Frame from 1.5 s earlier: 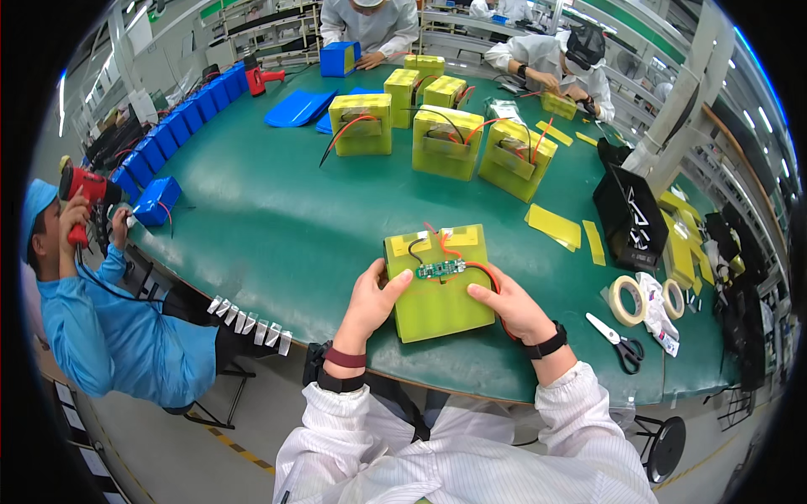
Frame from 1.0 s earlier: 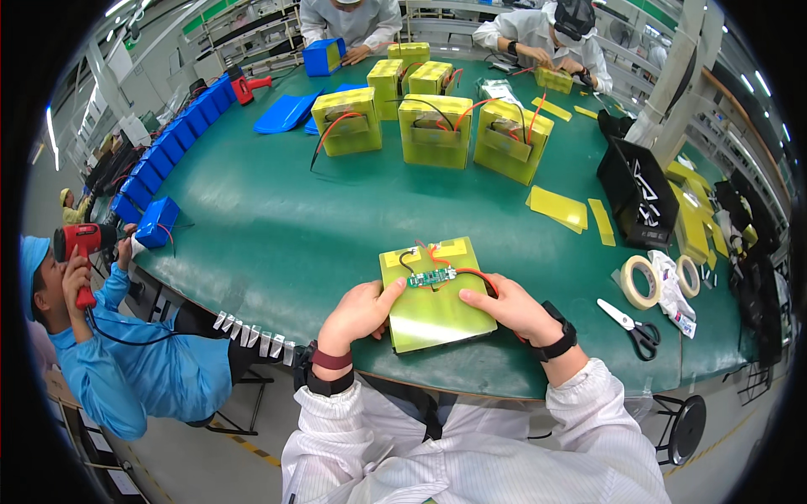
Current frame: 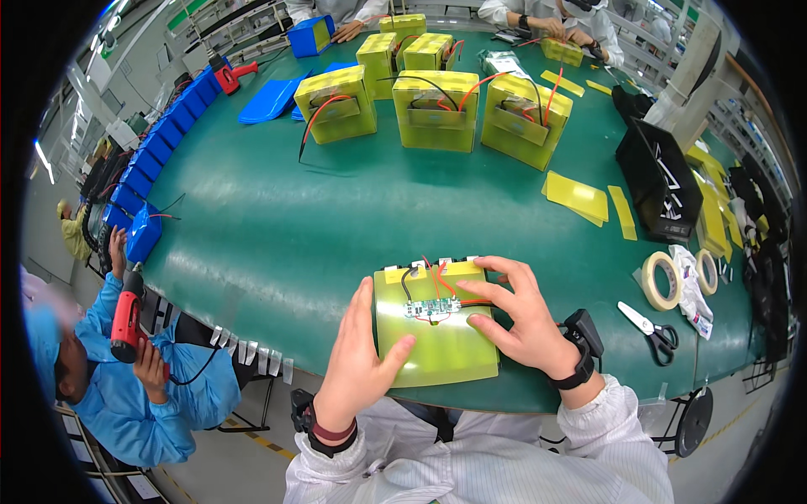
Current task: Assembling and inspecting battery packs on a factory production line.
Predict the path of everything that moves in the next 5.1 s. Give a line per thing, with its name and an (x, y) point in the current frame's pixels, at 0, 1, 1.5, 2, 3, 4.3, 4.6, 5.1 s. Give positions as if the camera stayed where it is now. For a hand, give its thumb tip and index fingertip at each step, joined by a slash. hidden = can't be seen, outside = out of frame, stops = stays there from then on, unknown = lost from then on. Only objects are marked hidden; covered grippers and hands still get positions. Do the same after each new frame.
battery pack with yellow sheet and circuit board: (435, 323) (440, 319) (440, 318) (442, 318) (443, 315) (428, 310) (437, 308) (442, 305)
left hand: (403, 338)/(368, 282) (431, 381)/(399, 293) (425, 386)/(400, 293) (428, 385)/(417, 330) (471, 398)/(477, 348) (456, 391)/(451, 342) (464, 391)/(462, 339) (476, 383)/(473, 334)
right hand: (478, 317)/(470, 283) (480, 296)/(476, 250) (478, 298)/(471, 258) (484, 296)/(474, 258) (485, 294)/(476, 255) (460, 293)/(453, 256) (468, 290)/(462, 252) (482, 299)/(476, 267)

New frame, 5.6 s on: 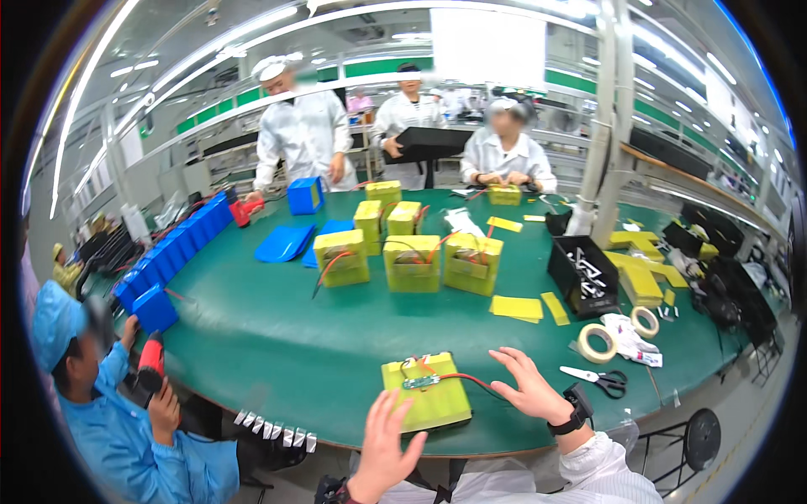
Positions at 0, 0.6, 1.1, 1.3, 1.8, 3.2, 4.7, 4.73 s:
green-cell battery pack with yellow sheet: hidden hidden hidden hidden hidden (483, 99) (453, 157) (452, 159)
left hand: (423, 433)/(409, 399) (370, 413)/(356, 392) (376, 410)/(363, 388) (381, 414)/(367, 389) (381, 412)/(367, 384) (202, 245)/(204, 221) (380, 251)/(387, 255) (379, 256)/(386, 260)
right hand: (495, 385)/(495, 352) (469, 328)/(467, 319) (514, 381)/(510, 365) (541, 411)/(544, 391) (549, 412)/(552, 403) (636, 243)/(631, 223) (471, 162)/(478, 175) (467, 164)/(473, 178)

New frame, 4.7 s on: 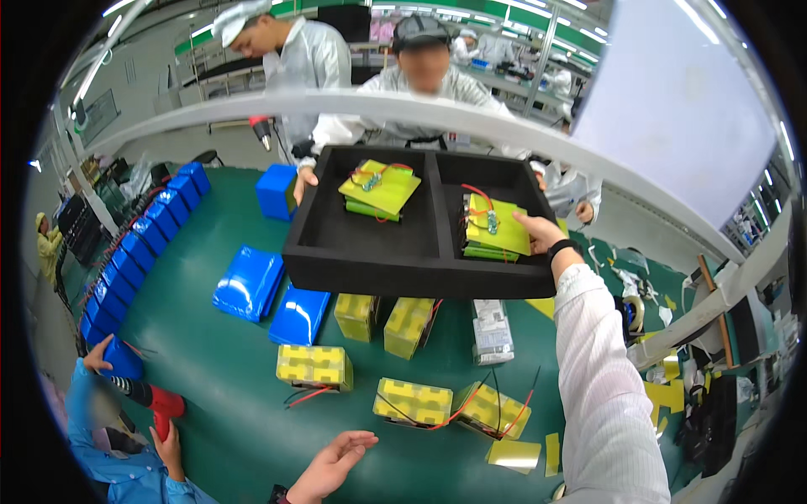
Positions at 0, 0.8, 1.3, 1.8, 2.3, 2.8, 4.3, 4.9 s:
green-cell battery pack with yellow sheet: (496, 228) (476, 241) (503, 238) (581, 392) outside (657, 483) hidden hidden
green-cell battery pack with yellow sheet: (378, 190) (378, 190) (378, 190) (378, 190) (378, 190) (378, 190) (378, 190) (393, 208)
left hand: (360, 449)/(369, 433) (365, 462)/(373, 451) (385, 482)/(392, 463) (492, 474)/(492, 438) outside/(564, 496) (641, 493)/(642, 472) outside/(442, 485) (339, 485)/(329, 477)
right hand: (510, 213)/(512, 229) (496, 229)/(492, 241) (525, 220)/(520, 224) (587, 378)/(572, 367) outside/(603, 493) (645, 492)/(639, 482) (612, 464)/(605, 425) (408, 193)/(422, 207)

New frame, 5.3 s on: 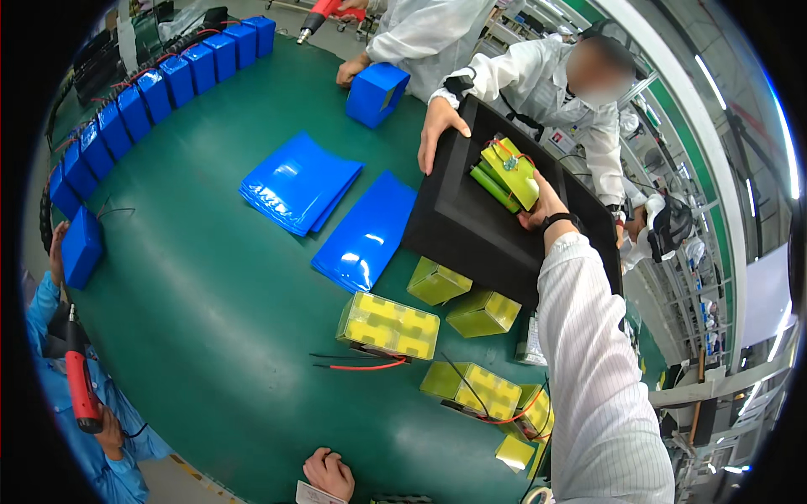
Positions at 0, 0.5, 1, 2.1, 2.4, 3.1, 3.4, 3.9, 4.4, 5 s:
green-cell battery pack with yellow sheet: (507, 174) (498, 165) (542, 186) outside outside outside outside outside (598, 460) (586, 414)
left hand: (338, 463)/(334, 456) (335, 462)/(335, 456) (335, 459)/(332, 453) outside outside outside outside outside (511, 456)/(504, 439) (511, 467)/(519, 450)
right hand: (531, 168)/(518, 185) (521, 160)/(511, 173) (568, 184)/(557, 184) outside outside outside outside outside (574, 467)/(587, 453) (559, 422)/(576, 420)

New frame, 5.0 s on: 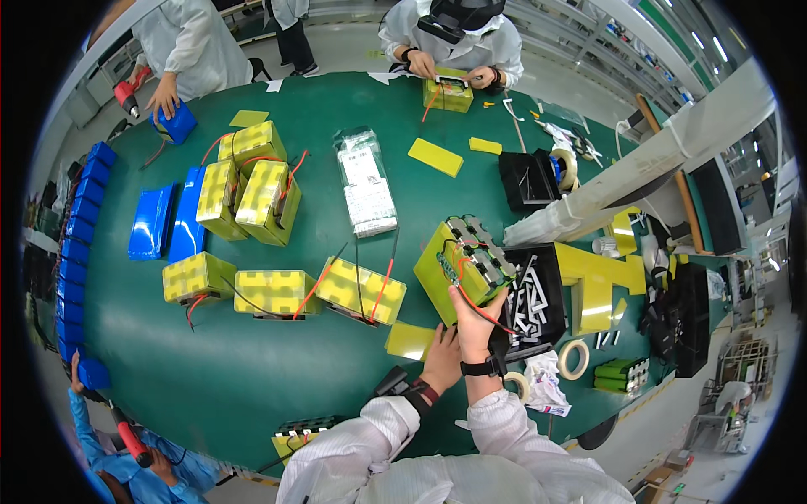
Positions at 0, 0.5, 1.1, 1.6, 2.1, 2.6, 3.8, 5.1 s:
green-cell battery pack with yellow sheet: (463, 267) (457, 279) (454, 282) stops
yellow wrapped battery pack: (276, 294) (276, 294) (276, 294) (276, 294) (276, 294) (276, 294) (202, 349) (159, 337)
left hand: (466, 357)/(468, 332) (463, 370)/(466, 344) (458, 365)/(461, 339) (467, 414)/(472, 389) (426, 490)/(419, 470) (270, 429)/(266, 407) (222, 375)/(198, 357) (259, 317)/(247, 313)
right hand: (452, 289)/(490, 275) (442, 306)/(478, 291) (433, 327)/(469, 304) (456, 405)/(458, 384) (427, 453)/(418, 432) (329, 365)/(335, 325) (250, 376)/(240, 332) (379, 323)/(384, 302)

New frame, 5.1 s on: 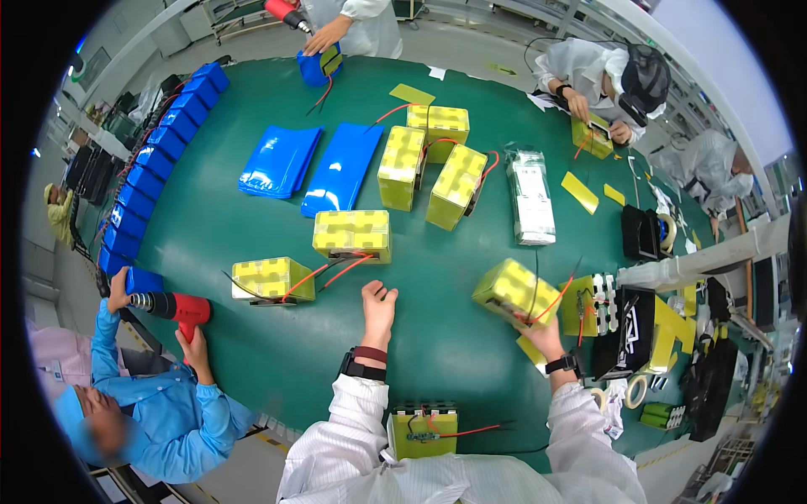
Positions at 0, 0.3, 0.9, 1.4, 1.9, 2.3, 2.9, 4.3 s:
yellow wrapped battery pack: (517, 294) (435, 303) (378, 291) stops
left hand: (394, 288)/(375, 281) (364, 299)/(363, 293) (338, 301)/(344, 294) (466, 399)/(472, 386) (508, 486)/(516, 479) (315, 474)/(320, 472) (329, 432)/(335, 432) (344, 416)/(342, 409)
right hand: (512, 322)/(521, 305) (446, 324)/(459, 291) (405, 314)/(412, 270) (459, 411)/(452, 394) (429, 475)/(412, 458) (399, 503)/(382, 490) (350, 449)/(341, 446) (432, 481)/(424, 470)

